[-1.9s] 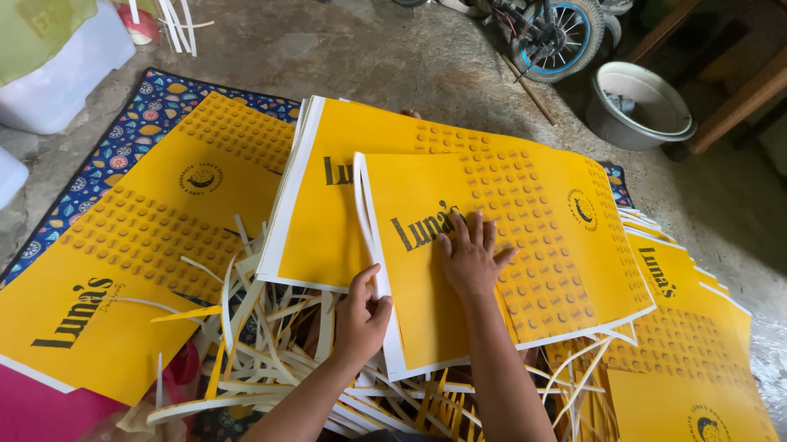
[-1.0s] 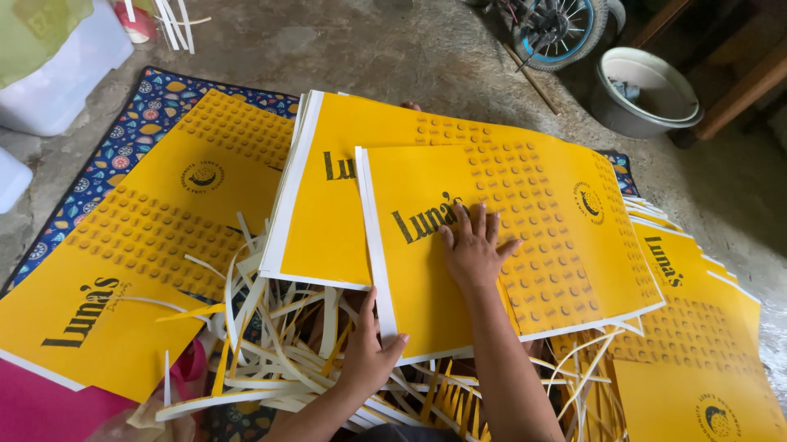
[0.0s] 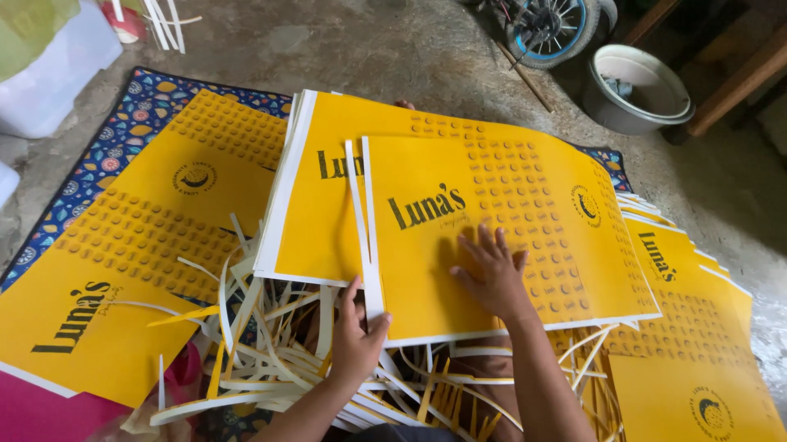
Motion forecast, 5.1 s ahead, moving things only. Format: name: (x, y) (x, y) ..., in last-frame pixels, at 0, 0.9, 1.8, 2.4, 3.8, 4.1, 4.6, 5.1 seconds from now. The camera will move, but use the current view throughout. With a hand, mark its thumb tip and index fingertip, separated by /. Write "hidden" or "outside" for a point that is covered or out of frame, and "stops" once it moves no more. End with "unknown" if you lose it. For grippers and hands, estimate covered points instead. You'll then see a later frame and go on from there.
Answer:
yellow Luna's doughnut box sheet: (510, 233) (531, 232) (527, 235) (530, 236) (528, 244) stops
long white paper trim strip: (373, 295) (373, 291) (370, 290) (369, 294) (437, 342) (449, 336) stops
left hand: (387, 317)/(358, 279) (380, 314)/(372, 290) (377, 314)/(369, 291) (375, 314)/(363, 291) (458, 274)/(450, 235) stops
right hand: (453, 269)/(458, 237) (445, 255)/(457, 229) (447, 254)/(455, 232) (451, 260)/(456, 237) (425, 337)/(411, 354) (441, 328)/(430, 337) stops

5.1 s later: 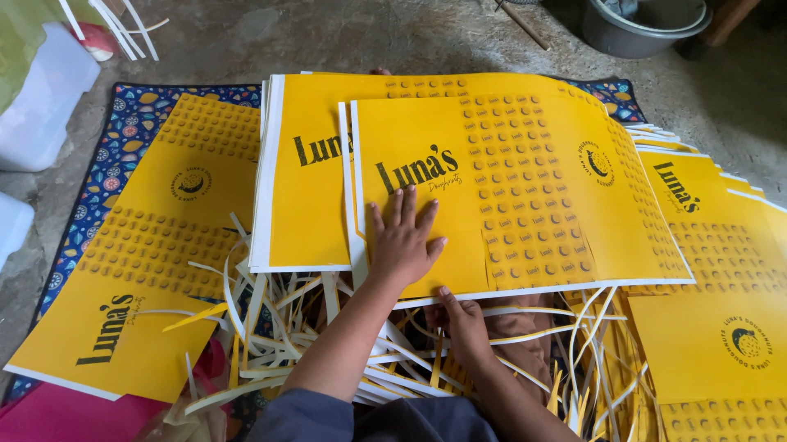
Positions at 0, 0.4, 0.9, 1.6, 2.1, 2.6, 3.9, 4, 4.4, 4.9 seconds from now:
yellow Luna's doughnut box sheet: (520, 196) (521, 195) (520, 195) (522, 195) (527, 202) (499, 221) (475, 239) (454, 237) stops
long white paper trim strip: (453, 297) (453, 298) (454, 297) (465, 301) (482, 307) (470, 325) (464, 348) stops
left hand: (446, 238)/(435, 199) (446, 237)/(436, 199) (446, 237)/(435, 200) (447, 237)/(436, 200) (444, 243)/(435, 206) (483, 249)/(473, 202) (474, 252)/(460, 207) (507, 260)/(500, 209) (517, 256)/(506, 209) (514, 257)/(504, 211)
right hand: (442, 289)/(431, 297) (442, 288)/(433, 304) (441, 288)/(434, 305) (473, 284)/(460, 304) (526, 285)/(497, 315) (479, 311)/(461, 328) (522, 336)/(498, 367) (492, 340)/(479, 353) (489, 339)/(474, 354) (487, 344)/(474, 365)

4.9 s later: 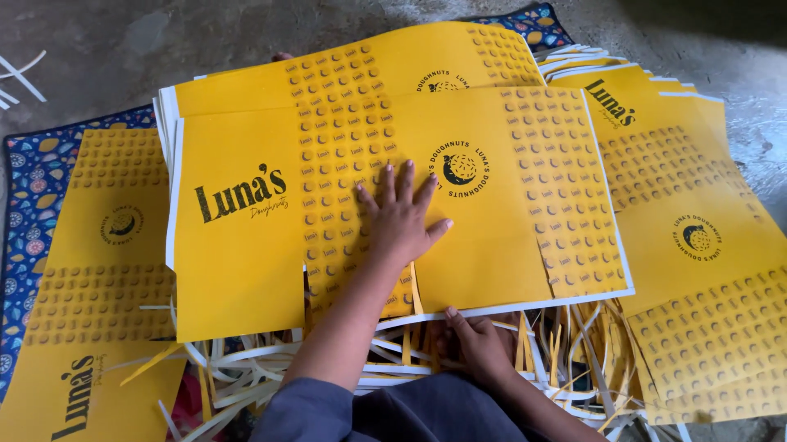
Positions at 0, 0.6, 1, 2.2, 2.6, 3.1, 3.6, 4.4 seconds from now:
yellow Luna's doughnut box sheet: (387, 209) (387, 210) (389, 206) (352, 215) (344, 213) (297, 230) (296, 218) (292, 217)
long white paper trim strip: (424, 318) (424, 319) (427, 323) (433, 336) (442, 346) (450, 385) (455, 394) (462, 367)
left hand: (451, 219)/(432, 174) (451, 218)/(433, 174) (451, 219)/(433, 173) (468, 217)/(454, 177) (459, 225)/(449, 183) (400, 224)/(389, 191) (439, 198)/(419, 159) (431, 209)/(417, 169)
right hand: (449, 309)/(441, 332) (434, 315)/(425, 331) (447, 321)/(444, 343) (475, 320)/(470, 337) (520, 306)/(495, 329) (540, 325)/(526, 325) (505, 314)/(512, 302) (480, 339)/(487, 363)

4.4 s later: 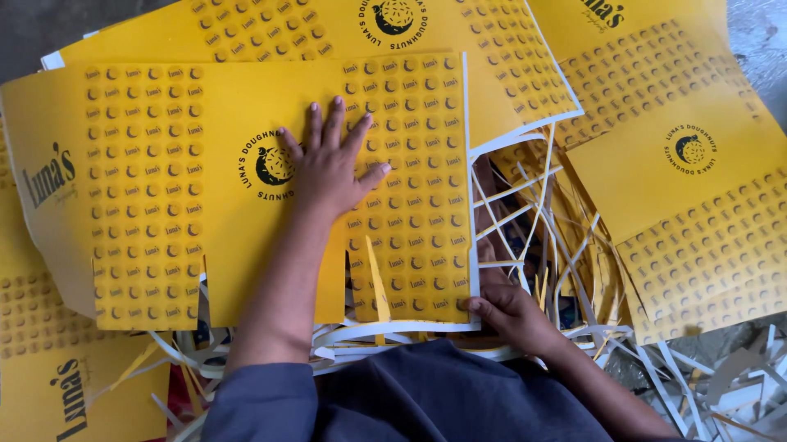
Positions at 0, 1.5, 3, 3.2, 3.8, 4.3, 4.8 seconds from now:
yellow Luna's doughnut box sheet: (228, 194) (218, 191) (218, 191) (218, 189) (219, 187) (219, 183) (222, 176)
long white paper trim strip: (443, 327) (434, 314) (434, 315) (433, 314) (429, 319) (458, 309) (464, 337)
left hand: (389, 161)/(368, 115) (382, 166)/(363, 119) (382, 172)/(366, 124) (383, 173)/(367, 125) (384, 175)/(371, 128) (384, 177)/(372, 128) (387, 188)/(379, 138)
right hand: (459, 296)/(469, 319) (449, 241)/(449, 257) (454, 253)/(469, 276) (453, 255)/(469, 277) (444, 253)/(454, 276) (463, 238)/(459, 252) (459, 242)/(461, 257)

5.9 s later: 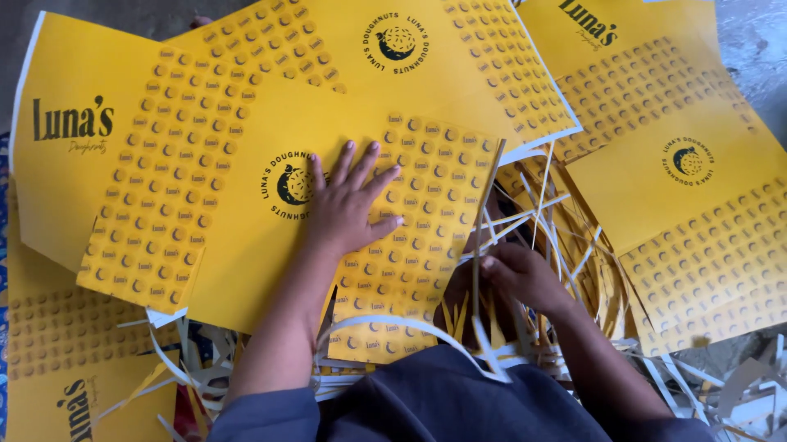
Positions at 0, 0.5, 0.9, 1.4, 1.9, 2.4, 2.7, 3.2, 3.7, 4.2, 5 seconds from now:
yellow Luna's doughnut box sheet: (243, 194) (246, 185) (244, 185) (245, 187) (248, 184) (245, 187) (251, 219) (255, 231) (260, 259) (387, 217) (726, 184)
long white paper trim strip: (486, 356) (491, 317) (486, 347) (486, 349) (487, 345) (465, 344) (476, 309) (476, 309) (476, 309) (476, 309) hidden
left hand: (402, 215)/(398, 166) (400, 215)/(396, 166) (401, 214)/(397, 167) (402, 214)/(398, 166) (404, 214)/(399, 166) (403, 215)/(399, 166) (410, 199)/(397, 150) (416, 181)/(392, 137) (430, 254)/(420, 207) (451, 330)/(452, 279) (467, 316)/(473, 273)
right hand: (481, 254)/(481, 263) (476, 202)/(477, 207) (475, 212)/(481, 220) (487, 209)/(486, 206) (494, 169)/(486, 182) (503, 180)/(500, 195) (494, 212)/(525, 173) (472, 278)/(529, 231) (463, 274)/(468, 278) (618, 247)/(630, 256) (720, 339)/(716, 337)

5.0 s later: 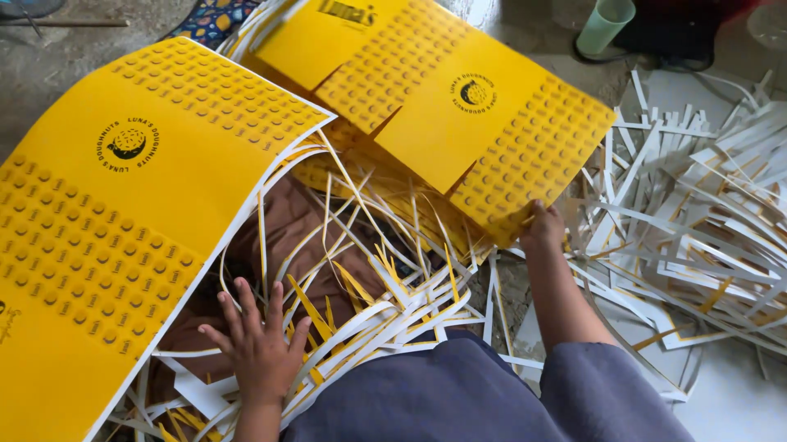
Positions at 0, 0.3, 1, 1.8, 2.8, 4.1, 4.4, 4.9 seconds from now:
yellow Luna's doughnut box sheet: (437, 98) (440, 95) (108, 244) stops
yellow Luna's doughnut box sheet: (98, 221) (98, 221) (98, 221) outside (85, 268) (73, 280) (78, 275) (94, 265)
long white paper trim strip: hidden hidden outside outside (159, 390) (167, 387) (175, 378) (164, 399)
left hand: (308, 318)/(276, 282) (286, 319)/(249, 287) (106, 425)/(42, 430) outside outside outside outside/(115, 441) outside
right hand: (540, 200)/(538, 201) (526, 206)/(527, 207) (333, 172)/(327, 146) (182, 320)/(130, 332) (149, 305)/(108, 297) (145, 329)/(117, 310) (142, 330)/(113, 311) (135, 330)/(110, 312)

